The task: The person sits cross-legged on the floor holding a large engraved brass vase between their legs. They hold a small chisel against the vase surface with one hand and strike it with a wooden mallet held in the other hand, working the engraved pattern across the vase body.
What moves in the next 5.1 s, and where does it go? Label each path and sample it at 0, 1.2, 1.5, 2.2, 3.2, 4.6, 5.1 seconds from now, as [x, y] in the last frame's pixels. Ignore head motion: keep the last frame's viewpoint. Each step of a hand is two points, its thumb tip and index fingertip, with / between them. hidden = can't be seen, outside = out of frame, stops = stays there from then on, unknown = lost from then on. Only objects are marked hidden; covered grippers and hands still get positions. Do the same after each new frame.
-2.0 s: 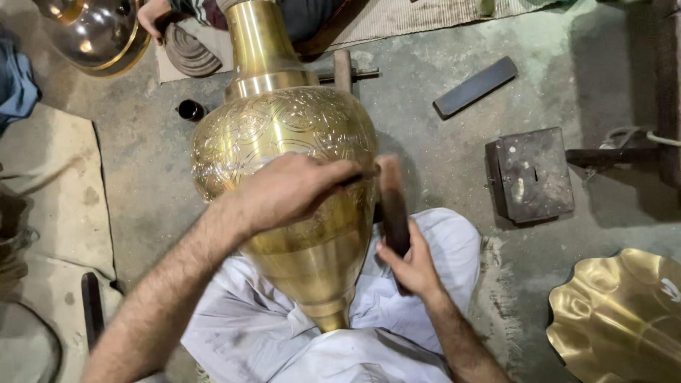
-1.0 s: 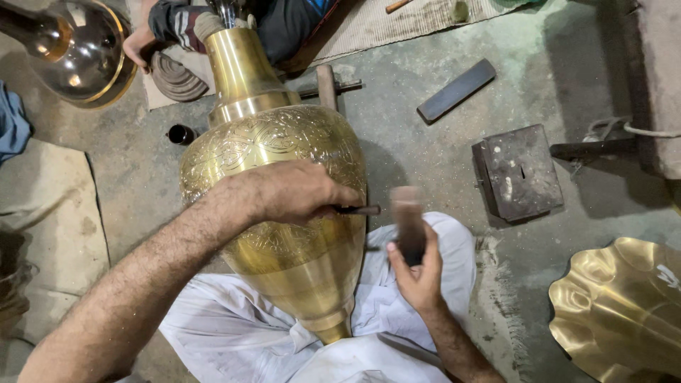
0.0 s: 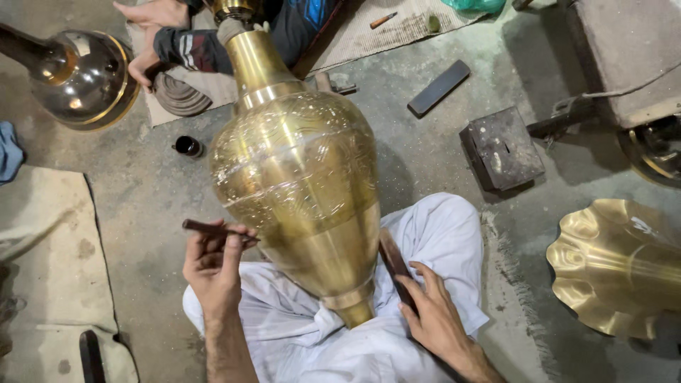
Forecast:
small dark metal chisel: [216, 230] [221, 290] [222, 281] [210, 259] [226, 170] [256, 135] [262, 135]
flat wooden mallet stick: [399, 271] [385, 345] [385, 345] [411, 307] [398, 143] [334, 111] [261, 68]
left hand: [234, 232]/[221, 214] [230, 283]/[216, 272] [237, 277]/[226, 266] [226, 263]/[213, 246] [245, 184]/[227, 162] [260, 158]/[254, 121] [264, 160]/[260, 129]
right hand: [398, 305]/[398, 273] outside outside [393, 317]/[405, 277] [407, 199]/[417, 145] [366, 144]/[335, 91] [298, 108]/[247, 44]

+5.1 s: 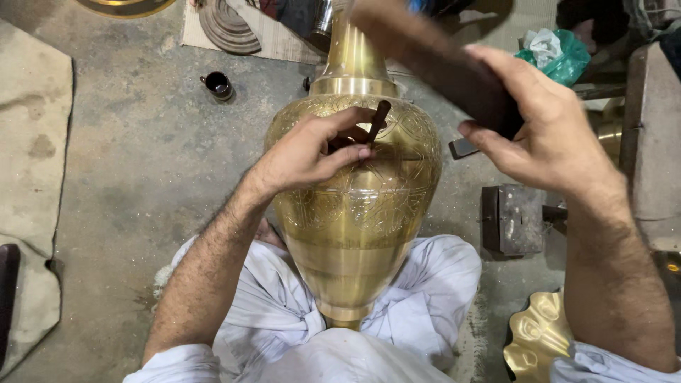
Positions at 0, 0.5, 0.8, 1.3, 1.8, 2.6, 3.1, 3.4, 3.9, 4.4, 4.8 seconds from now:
small dark metal chisel: [376, 127] [367, 127] [362, 128] [347, 134] [337, 142] [327, 150] [319, 160] [316, 171] [325, 161] [348, 147] [341, 153]
flat wooden mallet stick: [447, 69] [455, 50] [420, 97] [408, 99] [385, 94] [373, 101] [343, 120] [303, 133] [410, 96] [371, 105] [372, 114]
left hand: [367, 152]/[375, 119] [363, 154]/[368, 121] [360, 153]/[361, 124] [349, 156]/[343, 139] [341, 163]/[334, 139] [334, 170]/[328, 150] [333, 177]/[324, 162] [334, 181]/[326, 173] [335, 175]/[326, 151] [346, 170]/[345, 146] [344, 169]/[337, 152]
right hand: [462, 127]/[472, 44] [453, 115]/[477, 36] [464, 131]/[446, 73] [457, 118]/[423, 71] [430, 106]/[394, 65] [410, 112]/[367, 72] [374, 119]/[329, 95] [359, 133]/[304, 100] [383, 139]/[384, 85] [404, 132]/[399, 97] [410, 124]/[404, 100]

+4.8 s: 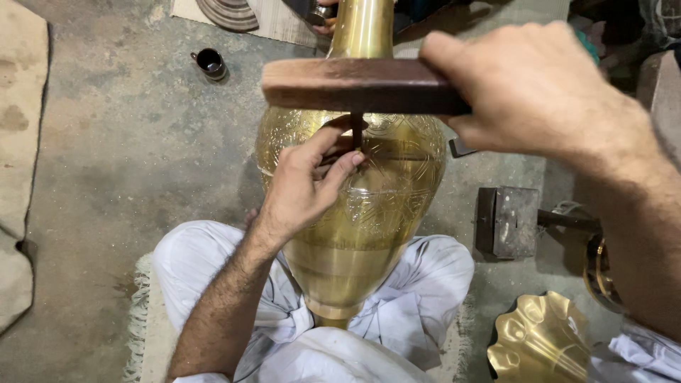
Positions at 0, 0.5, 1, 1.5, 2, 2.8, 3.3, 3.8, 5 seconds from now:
small dark metal chisel: [356, 134] [339, 145] [324, 158] hidden hidden hidden hidden hidden [362, 152]
flat wooden mallet stick: [399, 87] [395, 88] [343, 101] [295, 162] [405, 141] [314, 191] [362, 181] [333, 179] [430, 104]
left hand: [359, 155]/[351, 133] [345, 163]/[340, 146] [343, 174]/[333, 161] [341, 196]/[323, 186] [349, 200]/[331, 196] [348, 199]/[328, 184] [355, 199]/[337, 191] [353, 191]/[339, 192] [357, 169]/[361, 151]
right hand: [449, 102]/[445, 69] [447, 95]/[437, 65] [390, 79]/[381, 66] [312, 152]/[332, 125] [388, 160]/[402, 122] [363, 183]/[363, 151] [356, 179]/[356, 152] [332, 169]/[341, 137] [472, 99]/[461, 80]

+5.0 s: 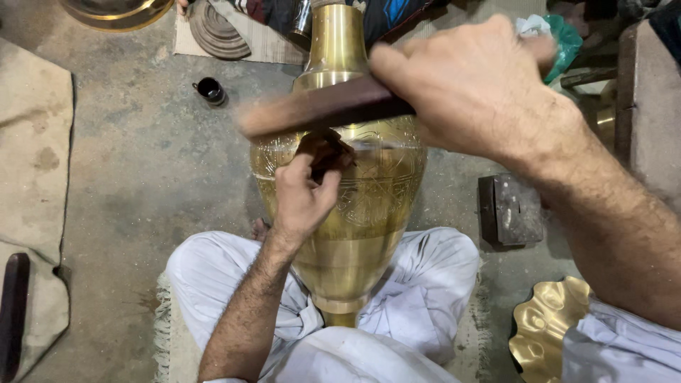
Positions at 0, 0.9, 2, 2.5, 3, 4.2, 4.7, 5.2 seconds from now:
small dark metal chisel: [337, 147] [333, 151] [344, 149] [338, 162] [344, 154] [344, 180] [299, 164] [297, 189]
flat wooden mallet stick: [383, 94] [377, 101] [396, 119] [382, 128] [387, 119] [397, 154] [407, 172] [423, 141]
left hand: [335, 163]/[336, 146] [334, 170]/[331, 146] [341, 168]/[346, 152] [337, 172]/[341, 156] [342, 174]/[345, 156] [342, 189]/[339, 174] [312, 178]/[303, 157] [316, 189]/[300, 180]
right hand: [419, 84]/[406, 69] [412, 94]/[400, 81] [434, 122]/[427, 107] [416, 130]/[405, 108] [425, 142]/[414, 109] [430, 153]/[426, 145] [419, 201]/[427, 173] [426, 134]/[425, 122]

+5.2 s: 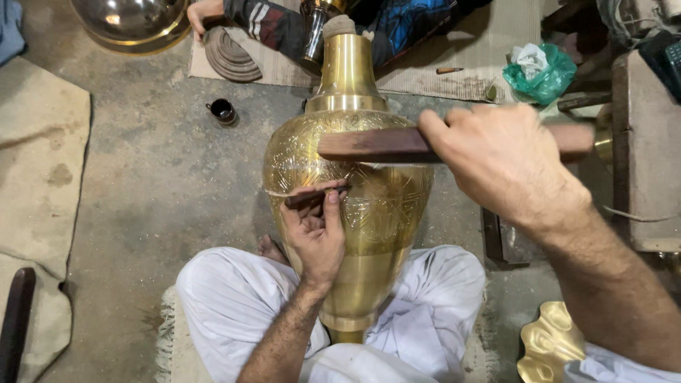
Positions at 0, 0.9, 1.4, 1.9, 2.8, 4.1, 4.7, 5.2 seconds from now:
small dark metal chisel: [314, 196] [390, 173] [399, 204] [395, 211] [391, 195] [353, 172] [331, 173] [315, 188]
flat wooden mallet stick: [447, 145] [439, 251] [424, 243] [468, 277] [509, 240] [477, 138] [437, 137] [370, 143]
left hand: [333, 196]/[317, 187] [375, 190]/[398, 168] [373, 208]/[405, 201] [369, 211]/[394, 208] [361, 201]/[403, 189] [346, 191]/[355, 162] [333, 192]/[328, 166] [329, 199]/[321, 186]
right hand: [450, 137]/[449, 125] [413, 271]/[430, 249] [408, 275]/[447, 239] [417, 277]/[471, 262] [443, 260]/[501, 229] [462, 182]/[472, 125] [448, 148]/[394, 111] [393, 158]/[318, 128]

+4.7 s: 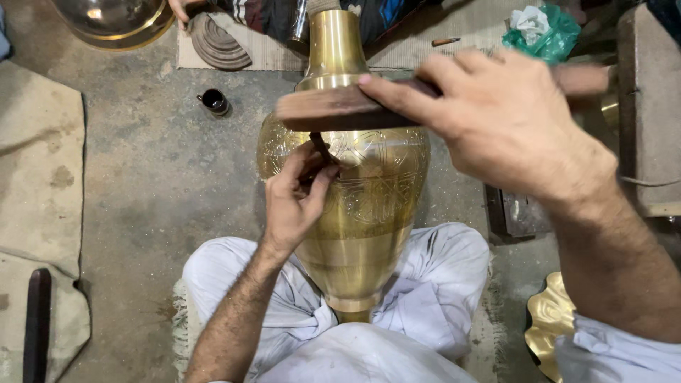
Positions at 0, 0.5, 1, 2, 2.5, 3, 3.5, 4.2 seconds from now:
small dark metal chisel: [322, 150] [307, 166] [303, 173] [316, 170] [320, 154] [327, 149] [339, 143] [340, 149]
flat wooden mallet stick: [426, 100] [354, 109] [442, 78] [386, 88] [396, 72] [407, 72] [406, 88] [408, 91]
left hand: [326, 170]/[319, 143] [322, 176]/[313, 164] [323, 174]/[308, 167] [328, 175]/[315, 167] [330, 168]/[321, 151] [333, 166]/[325, 139] [340, 166]/[336, 140] [339, 170]/[333, 142]
right hand: [439, 111]/[378, 75] [380, 124]/[297, 96] [409, 109]/[358, 72] [345, 124]/[267, 90] [369, 90]/[315, 59] [407, 76]/[362, 53] [411, 104]/[414, 70] [434, 97]/[414, 76]

